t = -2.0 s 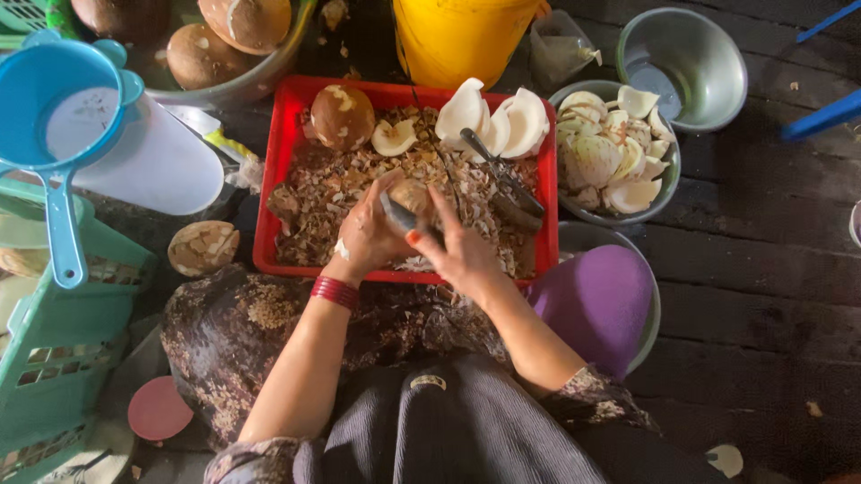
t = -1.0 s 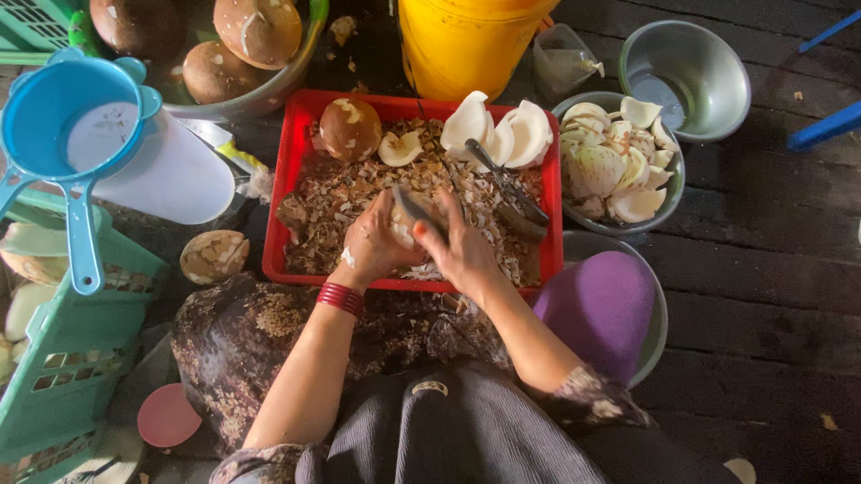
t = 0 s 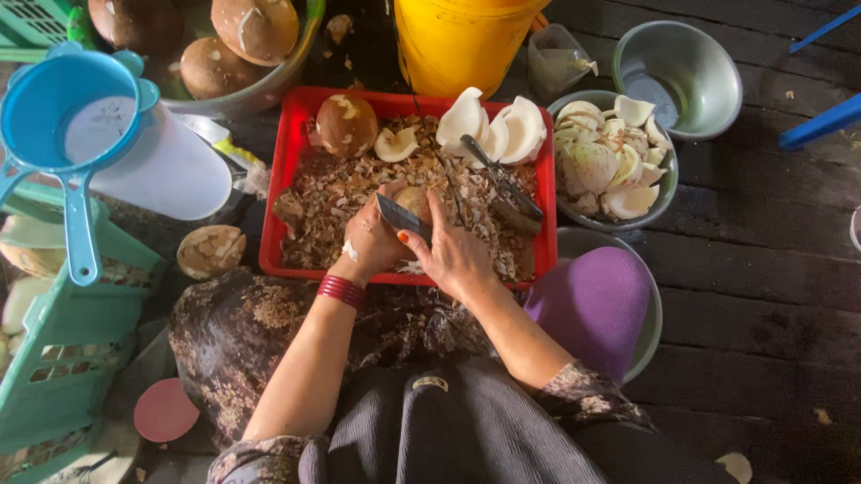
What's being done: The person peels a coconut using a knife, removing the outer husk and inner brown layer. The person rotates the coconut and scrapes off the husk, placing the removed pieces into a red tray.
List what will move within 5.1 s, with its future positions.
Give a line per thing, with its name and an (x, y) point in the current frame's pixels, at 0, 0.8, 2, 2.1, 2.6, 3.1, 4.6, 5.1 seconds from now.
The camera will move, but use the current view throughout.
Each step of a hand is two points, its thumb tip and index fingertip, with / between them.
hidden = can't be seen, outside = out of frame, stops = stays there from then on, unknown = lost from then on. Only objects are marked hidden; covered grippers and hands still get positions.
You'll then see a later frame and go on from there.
large knife with wooden handle: (429, 237) (433, 231) (466, 248) (451, 227) (459, 238) (437, 244) (444, 225) (441, 250)
right hand: (404, 233)/(437, 188) (408, 227)/(440, 190) (455, 191)/(441, 195) (435, 204)/(443, 183) (456, 186)/(431, 194) (409, 230)/(432, 184) (423, 216)/(440, 198) (414, 252)/(446, 197)

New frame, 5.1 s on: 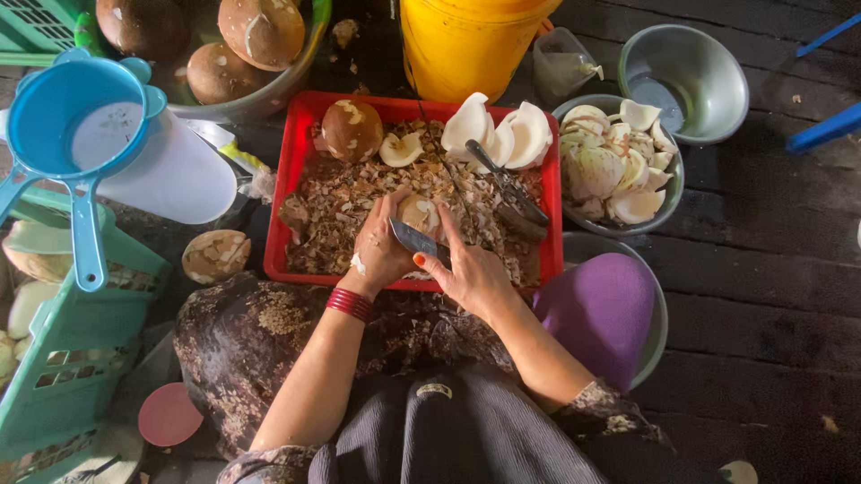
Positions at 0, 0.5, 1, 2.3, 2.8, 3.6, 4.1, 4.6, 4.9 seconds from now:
large knife with wooden handle: (447, 258) (447, 260) (451, 230) (442, 257) (456, 248) (443, 232) (447, 234) (438, 245) (465, 242)
left hand: (435, 245)/(409, 191) (435, 247)/(408, 190) (438, 253)/(409, 193) (437, 246)/(403, 194) (431, 264)/(407, 193) (438, 256)/(403, 190) (437, 256)/(405, 191) (437, 245)/(409, 192) (438, 258)/(414, 197)
right hand: (420, 261)/(451, 204) (422, 261)/(451, 202) (433, 209)/(438, 196) (416, 262)/(453, 201) (445, 228)/(440, 196) (422, 227)/(446, 205) (423, 231)/(455, 201) (417, 243)/(446, 209) (433, 194)/(433, 197)

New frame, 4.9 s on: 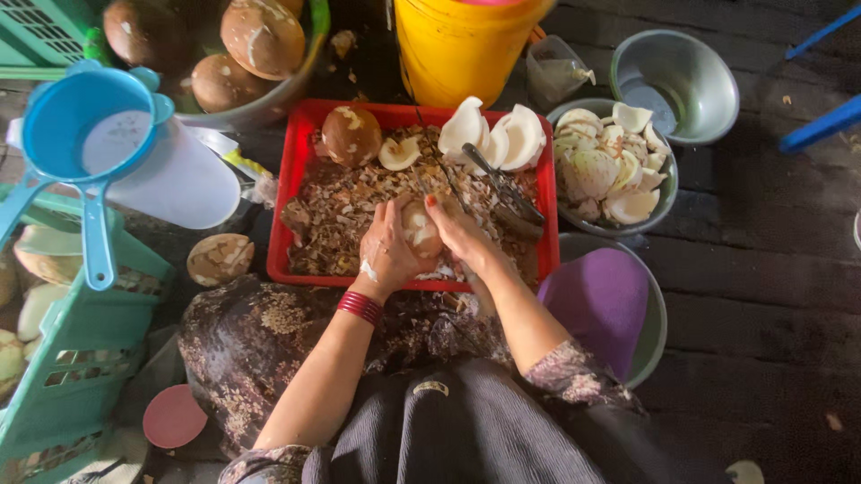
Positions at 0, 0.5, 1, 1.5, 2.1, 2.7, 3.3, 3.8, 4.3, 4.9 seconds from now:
large knife with wooden handle: (460, 241) (458, 262) (435, 262) (433, 243) (454, 250) (437, 246) (433, 249) (427, 235) (434, 241) (437, 239)
left hand: (434, 256)/(409, 196) (432, 264)/(404, 196) (431, 248)/(405, 197) (425, 240)/(401, 197) (439, 254)/(400, 197) (431, 241)/(409, 198) (431, 238)/(407, 193) (430, 231)/(407, 193) (429, 240)/(401, 189) (431, 246)/(406, 193)
right hand: (427, 194)/(428, 198) (445, 226)/(437, 220) (408, 265)/(442, 210) (408, 240)/(441, 198) (432, 213)/(435, 209) (411, 243)/(440, 206) (411, 243)/(443, 201) (408, 220)/(437, 196) (415, 243)/(442, 199) (420, 232)/(446, 203)

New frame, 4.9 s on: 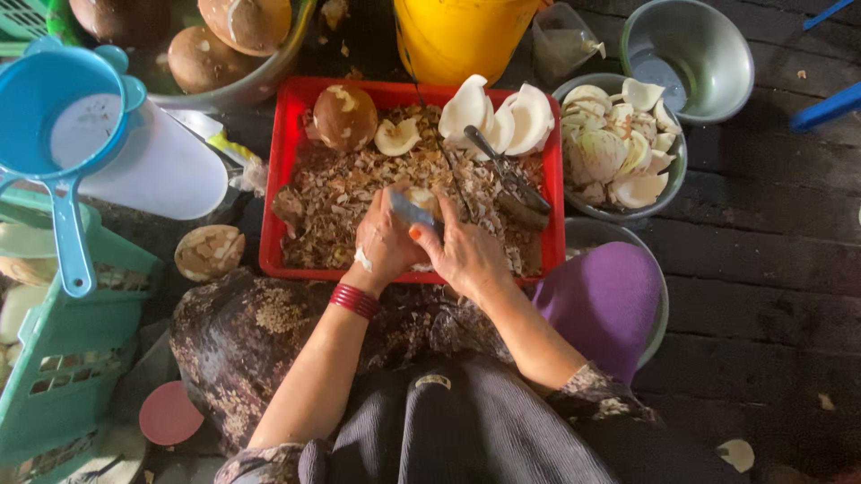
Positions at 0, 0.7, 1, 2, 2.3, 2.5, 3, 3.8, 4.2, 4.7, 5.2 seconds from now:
large knife with wooden handle: (439, 230) (434, 216) (454, 235) (438, 236) (451, 219) (446, 240) (446, 241) (438, 203) (443, 221) (444, 245) (443, 235)
right hand: (420, 224)/(447, 192) (411, 214)/(441, 189) (432, 173)/(432, 199) (411, 230)/(445, 188) (436, 192)/(440, 193) (422, 247)/(450, 194) (421, 240)/(450, 186) (416, 200)/(435, 183) (428, 216)/(441, 201) (429, 236)/(449, 198) (420, 244)/(452, 198)

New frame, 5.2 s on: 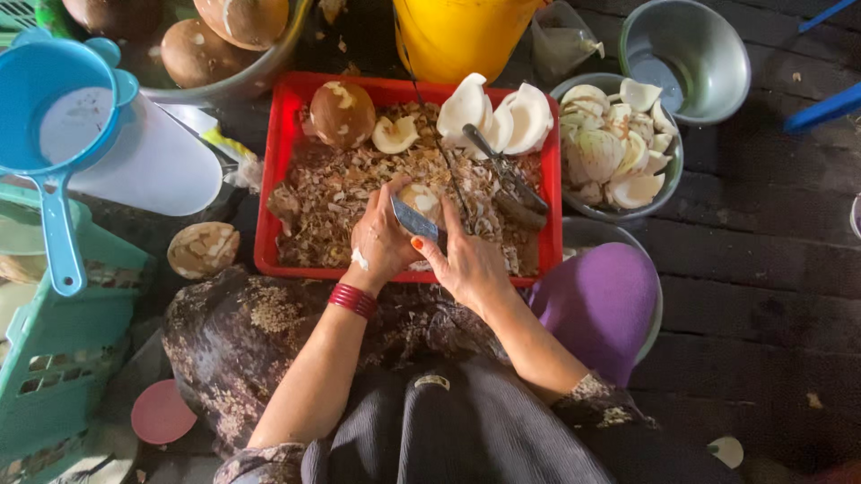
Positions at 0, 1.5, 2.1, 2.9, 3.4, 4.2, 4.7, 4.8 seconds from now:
large knife with wooden handle: (443, 239) (454, 238) (455, 249) (477, 253) (468, 247) (491, 196) (484, 178) (484, 178)
left hand: (436, 238)/(404, 183) (440, 247)/(414, 188) (436, 242)/(412, 185) (434, 260)/(401, 181) (434, 248)/(397, 181) (426, 246)/(400, 183) stops
right hand: (420, 248)/(452, 201) (438, 206)/(438, 200) (418, 246)/(449, 195) (460, 200)/(443, 195) (455, 191)/(430, 206) (460, 199)/(469, 172) (455, 251)/(455, 217) (489, 217)/(484, 205)

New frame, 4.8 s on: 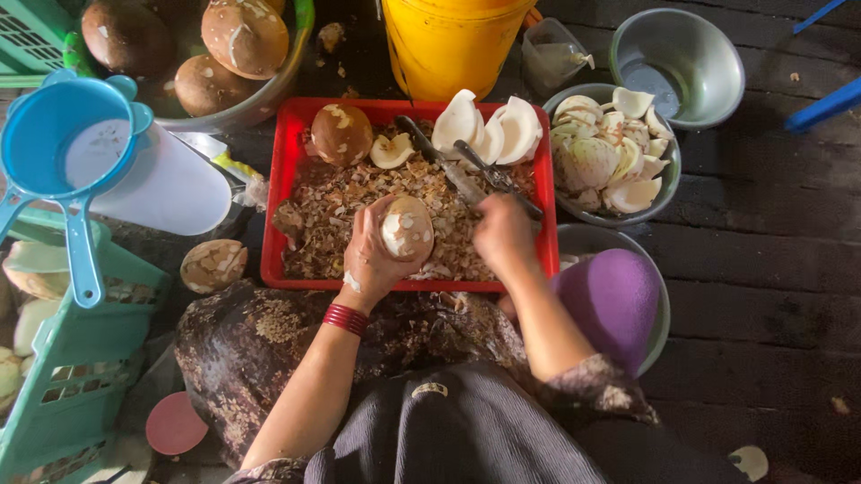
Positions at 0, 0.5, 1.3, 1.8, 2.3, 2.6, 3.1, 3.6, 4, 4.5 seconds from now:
partly peeled brown coconut: (406, 229) (411, 232) (416, 230) (410, 240) (417, 235) (419, 240) (407, 242) (418, 241) (409, 231) (416, 231)
black-handled peeler: (495, 179) (517, 175) (438, 207) (430, 237) (447, 225) (446, 213) (413, 238) (452, 213) (414, 238) (440, 202)
left hand: (423, 258)/(389, 196) (429, 263)/(394, 197) (434, 259)/(410, 202) (434, 252)/(420, 209) (433, 255)/(411, 201) (429, 251)/(411, 199) (425, 238)/(403, 197) (418, 249)/(414, 200) (430, 249)/(408, 199) (428, 264)/(406, 206)
right hand: (486, 226)/(481, 214) (502, 184)/(524, 156) (430, 203)/(419, 218) (421, 224)/(420, 221) (425, 218)/(426, 219) (431, 213)/(431, 209) (421, 240)/(423, 229) (441, 208)/(436, 203) (421, 226)/(422, 215) (425, 210)/(416, 211)

